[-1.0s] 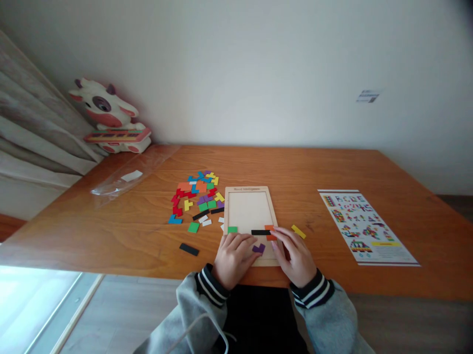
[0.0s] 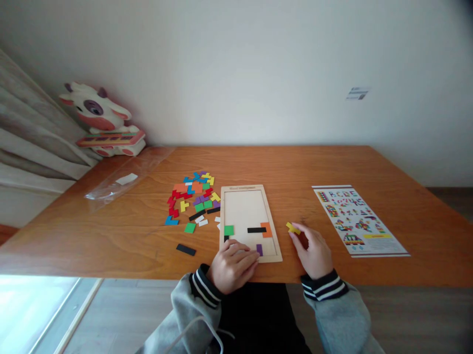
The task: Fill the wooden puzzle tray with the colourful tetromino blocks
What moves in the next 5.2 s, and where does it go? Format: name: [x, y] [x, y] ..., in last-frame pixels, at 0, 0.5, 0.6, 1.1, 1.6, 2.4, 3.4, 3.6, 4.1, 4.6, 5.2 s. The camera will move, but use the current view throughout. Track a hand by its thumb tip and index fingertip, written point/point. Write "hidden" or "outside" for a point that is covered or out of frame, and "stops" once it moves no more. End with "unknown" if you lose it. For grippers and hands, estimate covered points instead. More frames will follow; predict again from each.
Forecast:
yellow T-shaped block: [293, 228] [294, 228] [293, 229] [266, 248] [266, 247] stops
left hand: [257, 260]/[262, 256] [255, 261]/[262, 258] [256, 261]/[262, 258] [255, 261]/[262, 257] [255, 260]/[262, 257] [255, 260]/[261, 256] [255, 261]/[262, 257] [252, 259]/[258, 255] [176, 207]/[174, 200] [177, 199]/[175, 193] [180, 196]/[182, 196]
right hand: [291, 233]/[292, 225] [297, 232]/[294, 223] [295, 233]/[293, 226] [270, 257]/[261, 247] [271, 254]/[265, 244] [271, 249]/[271, 232] [271, 251]/[270, 236] stops

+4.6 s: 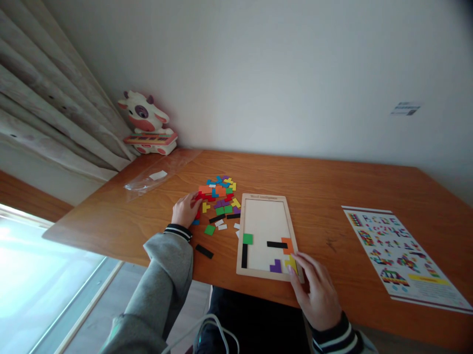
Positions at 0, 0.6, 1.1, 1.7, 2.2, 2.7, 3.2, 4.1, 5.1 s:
red zigzag block: [202, 197] [202, 197] [198, 195] [197, 196] [202, 198] [264, 242] [263, 246] [257, 261] [256, 265]
left hand: [200, 199]/[198, 193] [203, 197]/[204, 196] [202, 198]/[204, 197] [201, 197]/[201, 194] [204, 198]/[205, 194] [260, 249]/[268, 249] [252, 251]/[257, 249] [246, 248]/[250, 244] [252, 260]/[254, 250]
right hand: [292, 271]/[293, 255] [292, 271]/[293, 255] [292, 271]/[293, 255] [295, 254]/[296, 241] [300, 246]/[298, 237] [298, 253]/[296, 243] [293, 256]/[289, 247] [264, 280]/[254, 268] [256, 256]/[254, 253]

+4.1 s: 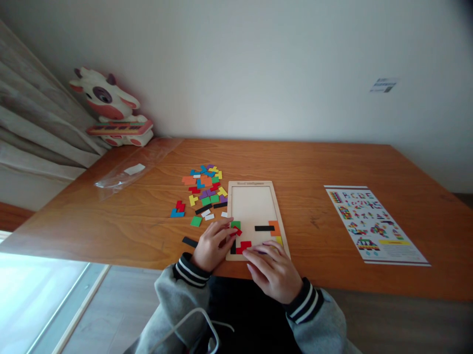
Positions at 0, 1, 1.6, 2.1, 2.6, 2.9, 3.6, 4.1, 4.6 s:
red zigzag block: [238, 232] [242, 239] [241, 238] [242, 241] [236, 238] [242, 238] [241, 243] stops
left hand: [234, 236]/[237, 232] [239, 246]/[241, 236] [231, 237]/[234, 231] [242, 249]/[242, 237] [233, 240]/[240, 236] [230, 235]/[235, 232] [241, 250]/[246, 248] [242, 252]/[246, 250] [234, 238]/[240, 229]
right hand: [252, 264]/[242, 254] [243, 243]/[241, 239] [243, 233]/[238, 231] [244, 233]/[240, 230] [243, 235]/[241, 231] [247, 229]/[245, 228] [249, 242]/[241, 237] [250, 259]/[239, 254] [248, 261]/[239, 256]

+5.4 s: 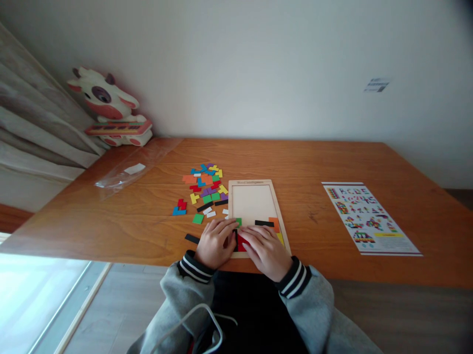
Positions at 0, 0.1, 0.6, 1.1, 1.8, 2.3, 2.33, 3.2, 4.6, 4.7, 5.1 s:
green square block: [238, 222] [238, 221] [250, 208] stops
orange U-shaped block: [191, 180] [191, 180] [191, 180] [191, 180] [191, 180] [191, 180] [191, 180] [191, 181] [189, 185] [190, 186] [186, 191]
orange U-shaped block: [186, 178] [186, 178] [186, 178] [186, 178] [186, 178] [186, 178] [186, 178] hidden [184, 187] [185, 188] [180, 194]
left hand: [233, 234]/[241, 225] [233, 234]/[240, 224] [240, 247]/[251, 240] [242, 251]/[251, 244] [242, 251]/[252, 244] [202, 216]/[204, 206] [200, 213]/[201, 203] [188, 184]/[190, 185] [192, 190]/[186, 183] [192, 189]/[189, 184] [191, 189]/[192, 188]
right hand: [245, 244]/[236, 234] [242, 240]/[233, 228] [272, 222]/[261, 210] [279, 232]/[272, 219] [275, 236]/[267, 229] [277, 237]/[270, 228] [277, 237]/[270, 228] [278, 234]/[272, 225] stops

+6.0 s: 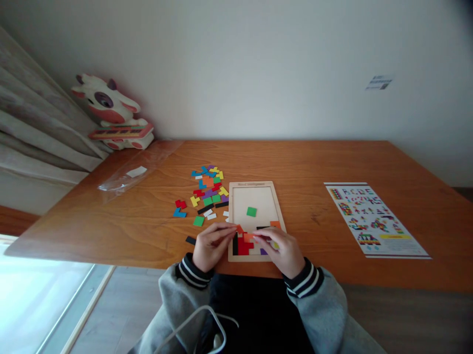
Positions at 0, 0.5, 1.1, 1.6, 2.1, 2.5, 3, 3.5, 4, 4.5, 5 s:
orange U-shaped block: [249, 237] [243, 225] stops
orange U-shaped block: [239, 229] [229, 222] [228, 222] [230, 223] [230, 223] [236, 231] [248, 247] [269, 226] [272, 222] [269, 181] [265, 181]
orange U-shaped block: [208, 181] [208, 181] [208, 181] [208, 181] [208, 181] [208, 181] [208, 181] [208, 181] [207, 185] [208, 178] [241, 184]
left hand: [233, 234]/[239, 230] [226, 226]/[229, 221] [225, 226]/[229, 222] [226, 226]/[231, 223] [226, 226]/[231, 224] [234, 233]/[234, 230] [243, 249]/[248, 244] [208, 189]/[211, 184] [213, 185]/[212, 181] [206, 180]/[210, 176] [241, 186]/[242, 184]
right hand: [257, 238]/[252, 234] [249, 222]/[246, 223] [244, 219]/[243, 221] [247, 245]/[236, 235] [244, 247]/[234, 240] [249, 247]/[241, 237] [252, 246]/[249, 245] [277, 231]/[274, 229] [279, 228]/[276, 225] [274, 186]/[274, 184] [269, 184]/[268, 184]

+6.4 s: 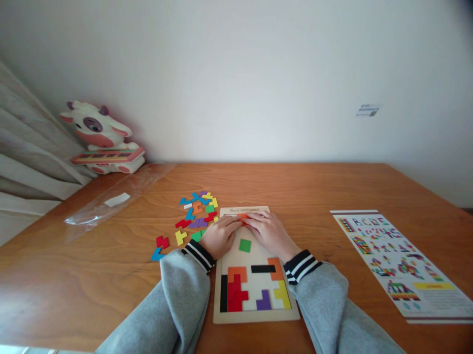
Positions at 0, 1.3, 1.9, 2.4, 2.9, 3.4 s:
orange U-shaped block: [246, 217] [247, 228] [262, 275] [262, 276] [265, 222] [261, 220]
orange U-shaped block: [241, 218] [238, 228] [250, 231] [251, 231] [250, 230] [234, 222]
left hand: [233, 230]/[246, 224] [241, 233]/[242, 220] [244, 234]/[250, 230] [246, 239]/[252, 234] [245, 239]/[251, 231] [239, 231]/[236, 224]
right hand: [246, 225]/[241, 222] [252, 224]/[249, 208] [256, 254]/[258, 244] [258, 281]/[264, 266] [267, 219]/[267, 214] [262, 225]/[258, 216]

